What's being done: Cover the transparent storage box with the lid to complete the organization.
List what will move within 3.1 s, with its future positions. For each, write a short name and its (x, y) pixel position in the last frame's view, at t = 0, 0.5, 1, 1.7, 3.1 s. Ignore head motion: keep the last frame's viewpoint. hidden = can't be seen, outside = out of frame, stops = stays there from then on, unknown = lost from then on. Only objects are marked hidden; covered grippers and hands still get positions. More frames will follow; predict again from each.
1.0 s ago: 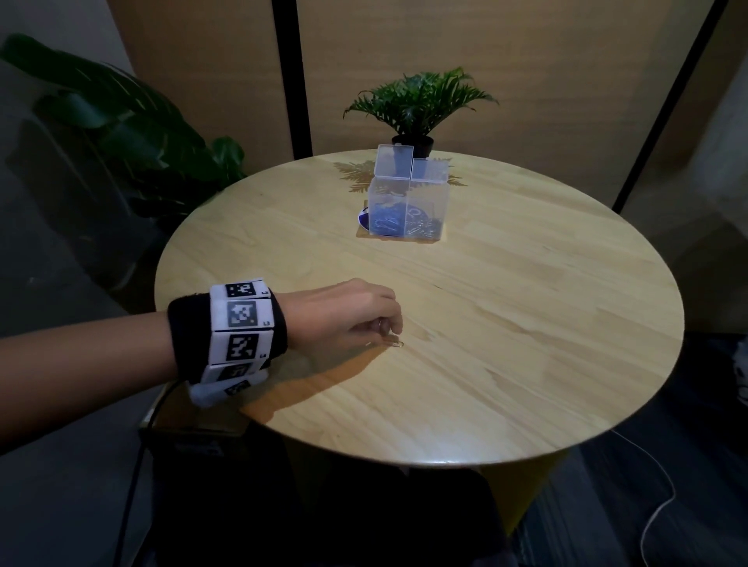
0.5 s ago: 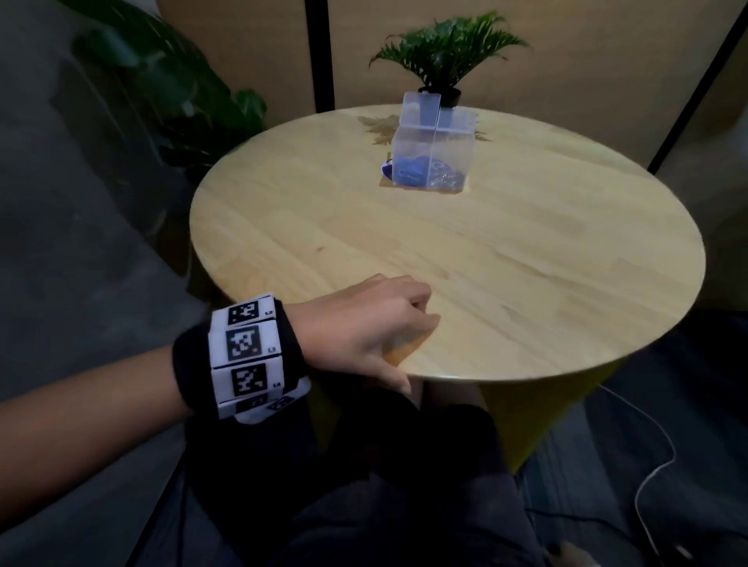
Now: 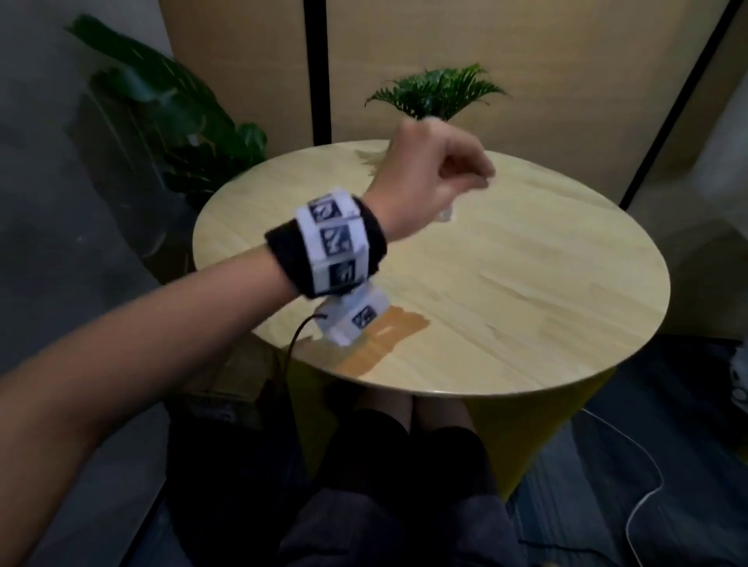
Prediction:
transparent storage box with hinged lids: (445, 213) (445, 213) (445, 213) (425, 190) (427, 190)

